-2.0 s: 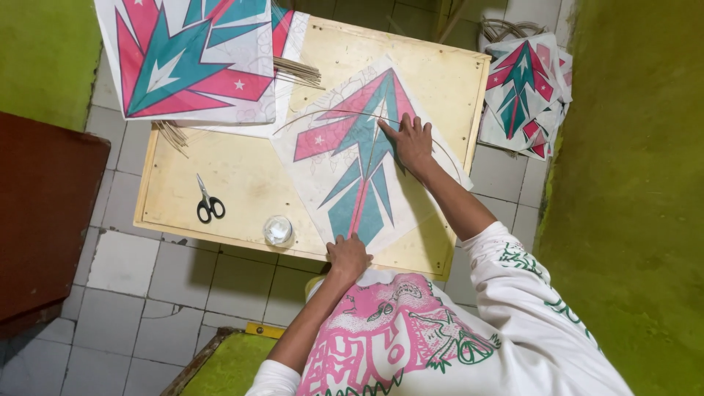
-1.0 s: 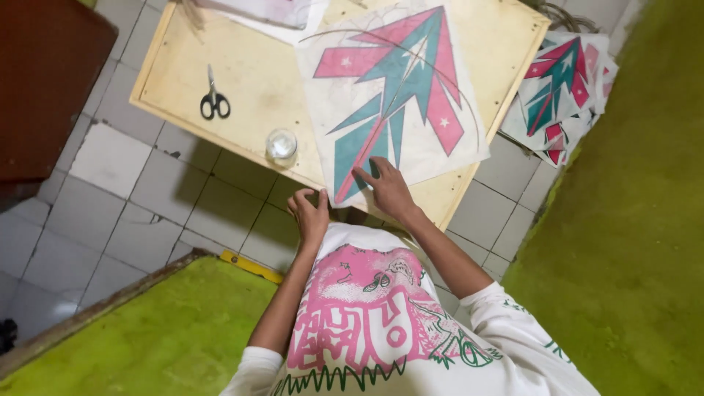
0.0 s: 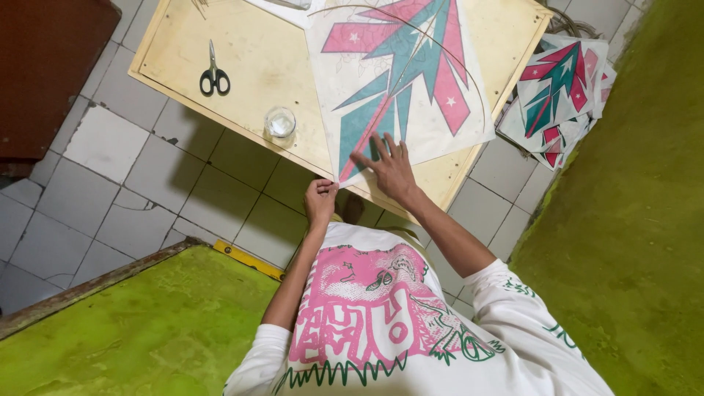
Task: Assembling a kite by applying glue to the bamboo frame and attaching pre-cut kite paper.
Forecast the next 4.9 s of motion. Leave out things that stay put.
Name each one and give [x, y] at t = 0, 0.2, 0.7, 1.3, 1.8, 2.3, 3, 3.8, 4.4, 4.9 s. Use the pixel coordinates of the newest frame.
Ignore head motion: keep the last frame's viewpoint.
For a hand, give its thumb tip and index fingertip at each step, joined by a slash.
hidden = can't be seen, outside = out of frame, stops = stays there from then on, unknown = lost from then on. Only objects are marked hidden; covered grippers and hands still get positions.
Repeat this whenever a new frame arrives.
pink and teal paper kite with bamboo frame: [398, 77] [398, 77] [400, 79] [400, 79] [401, 81] [400, 84] [401, 87] [413, 97] [413, 103] [407, 118]
left hand: [337, 186]/[330, 184] [338, 186]/[324, 184] [341, 181]/[324, 182] [341, 182]/[323, 185] [341, 183]/[324, 186] [341, 182]/[323, 185] [355, 191]/[340, 192] [339, 179]/[337, 176] [289, 81]/[291, 81] [300, 89]/[302, 86]
right hand: [375, 169]/[354, 155] [368, 179]/[345, 168] [377, 174]/[349, 164] [394, 152]/[367, 135] [383, 159]/[361, 149] [371, 158]/[357, 146] [414, 184]/[417, 160] [395, 164]/[398, 158] [400, 178]/[404, 170] [398, 169]/[410, 155]

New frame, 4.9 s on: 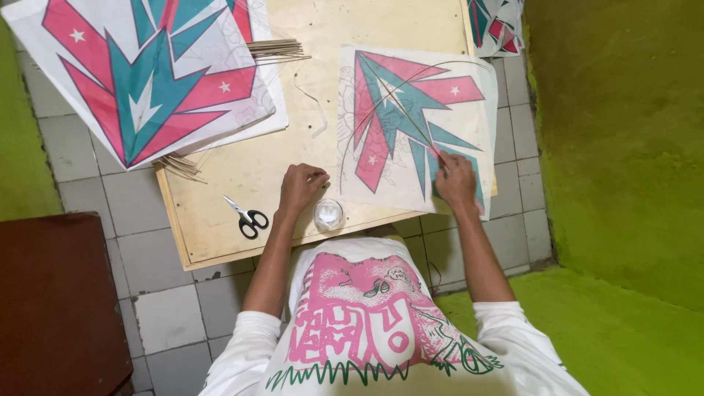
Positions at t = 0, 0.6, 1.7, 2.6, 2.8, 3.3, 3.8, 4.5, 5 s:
small clear glue jar: [328, 215] [330, 213] [325, 190] [304, 182] stops
left hand: [326, 178]/[324, 173] [334, 232]/[332, 185] [323, 197]/[312, 171] [313, 190]/[286, 163] [314, 191]/[275, 160] [327, 216]/[323, 212] [334, 212]/[337, 198] stops
right hand: [440, 173]/[440, 155] [370, 202]/[367, 183] [324, 205]/[322, 191] [349, 195]/[348, 178] [368, 190]/[369, 171] [346, 208]/[344, 193] stops

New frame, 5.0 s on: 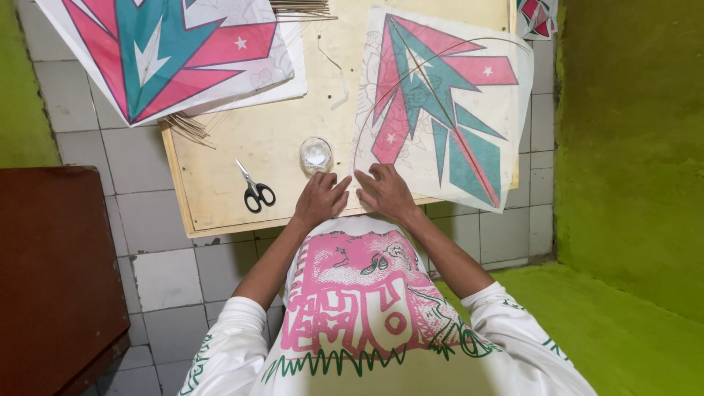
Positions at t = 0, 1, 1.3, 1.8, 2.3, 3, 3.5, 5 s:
left hand: [347, 193]/[351, 179] [348, 193]/[352, 177] [349, 193]/[353, 177] [348, 193]/[353, 178] [349, 193]/[352, 178] [344, 197]/[342, 189] [350, 195]/[336, 201] [347, 194]/[344, 188]
right hand: [357, 190]/[355, 173] [359, 193]/[356, 175] [357, 188]/[356, 170] [357, 192]/[356, 173] [357, 193]/[357, 176] [335, 179]/[335, 163] [311, 172]/[322, 163] [342, 173]/[349, 153]

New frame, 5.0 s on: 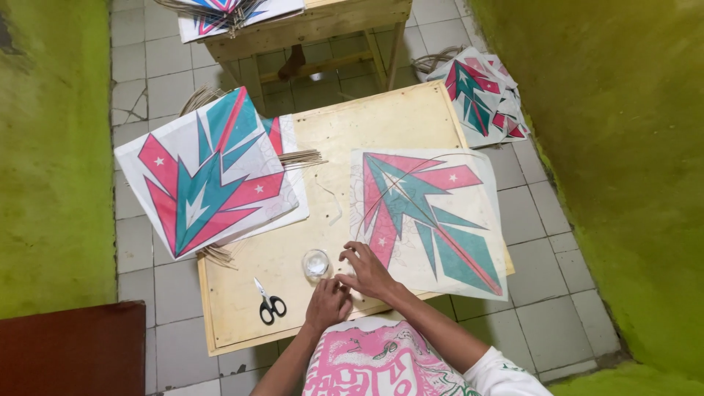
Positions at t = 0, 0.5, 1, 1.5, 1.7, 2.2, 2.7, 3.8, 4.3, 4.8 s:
left hand: [348, 297]/[344, 291] [351, 296]/[351, 277] [350, 299]/[349, 278] [350, 298]/[349, 279] [348, 298]/[347, 280] stops
right hand: [337, 276]/[341, 259] [365, 276]/[367, 261] [368, 278]/[370, 264] [365, 279]/[368, 265] [360, 282]/[365, 266] [352, 285]/[356, 263] [353, 295]/[352, 275] [350, 291]/[348, 275] stops

